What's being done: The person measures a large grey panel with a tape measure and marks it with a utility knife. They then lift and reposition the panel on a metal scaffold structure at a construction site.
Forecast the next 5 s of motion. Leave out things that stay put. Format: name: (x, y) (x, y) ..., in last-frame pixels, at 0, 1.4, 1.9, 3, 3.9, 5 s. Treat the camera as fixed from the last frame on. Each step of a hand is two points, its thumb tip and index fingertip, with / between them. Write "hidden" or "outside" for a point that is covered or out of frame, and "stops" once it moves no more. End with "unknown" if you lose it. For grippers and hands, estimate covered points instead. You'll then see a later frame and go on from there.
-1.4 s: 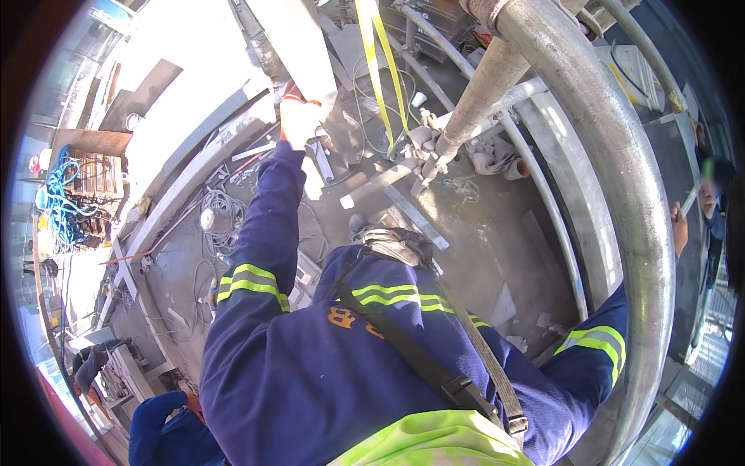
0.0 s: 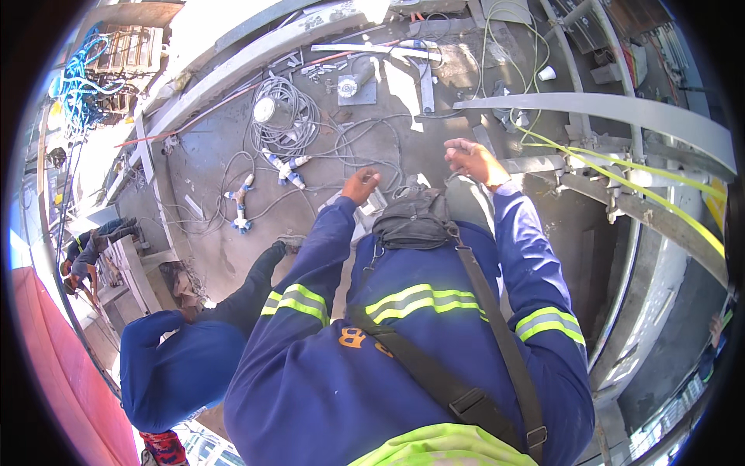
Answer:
long white metal strip: (376, 49) (376, 49) (377, 46) (385, 93) (553, 336) (688, 356)
left hand: (383, 179)/(377, 172) (444, 87)/(433, 80) (446, 86)/(439, 80) (366, 216)/(366, 223) (390, 127)/(389, 132) (416, 211)/(411, 208)
right hand: (454, 154)/(451, 148) (438, 90)/(439, 91) (445, 64)/(443, 58) (451, 156)/(465, 154) (543, 356)/(547, 358) (658, 319)/(652, 319)

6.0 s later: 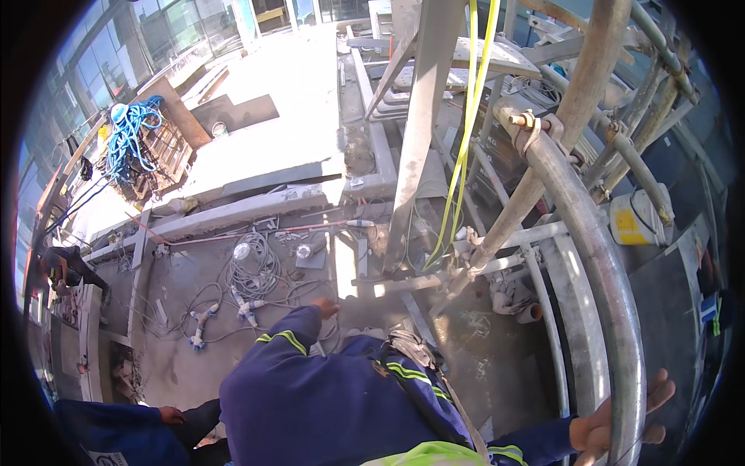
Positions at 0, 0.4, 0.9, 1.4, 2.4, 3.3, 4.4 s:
left hand: (338, 309)/(332, 313) (347, 298)/(342, 300) (322, 290)/(319, 293) (306, 295)/(303, 298) (323, 281)/(322, 284) (323, 296)/(319, 298) (329, 299)/(328, 297)
right hand: outside/(666, 422) outside/(637, 450) outside/(636, 458) outside/(645, 452) (622, 462)/(649, 428) outside/(649, 434) outside/(644, 434)

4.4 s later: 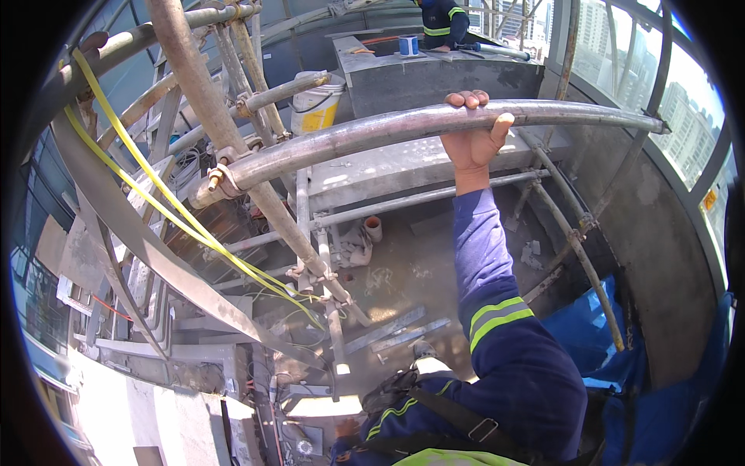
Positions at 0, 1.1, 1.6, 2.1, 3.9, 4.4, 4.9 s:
left hand: (356, 421)/(354, 422) (390, 419)/(395, 422) (411, 422)/(415, 423) (450, 422)/(454, 424) (403, 454)/(408, 454) (425, 447)/(431, 448) (403, 445)/(406, 446)
right hand: (513, 124)/(485, 100) (525, 110)/(497, 82) (398, 98)/(372, 83) (391, 139)/(355, 123) unknown

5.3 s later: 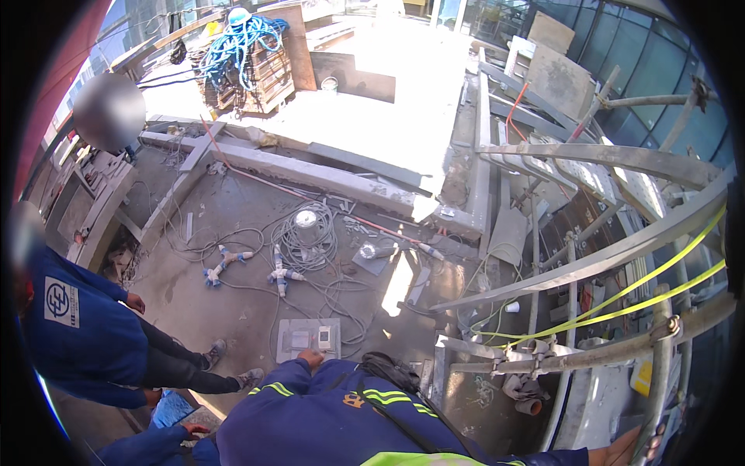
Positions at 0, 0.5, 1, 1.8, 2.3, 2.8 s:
left hand: (325, 355)/(319, 357) (338, 346)/(333, 345) (355, 346)/(351, 345) (334, 392)/(336, 394) (335, 399)/(341, 402) (356, 426)/(358, 430)
right hand: outside/(654, 450) outside/(647, 457) outside/(642, 459) (621, 432)/(644, 393) (485, 362)/(464, 339) (415, 376)/(413, 370)

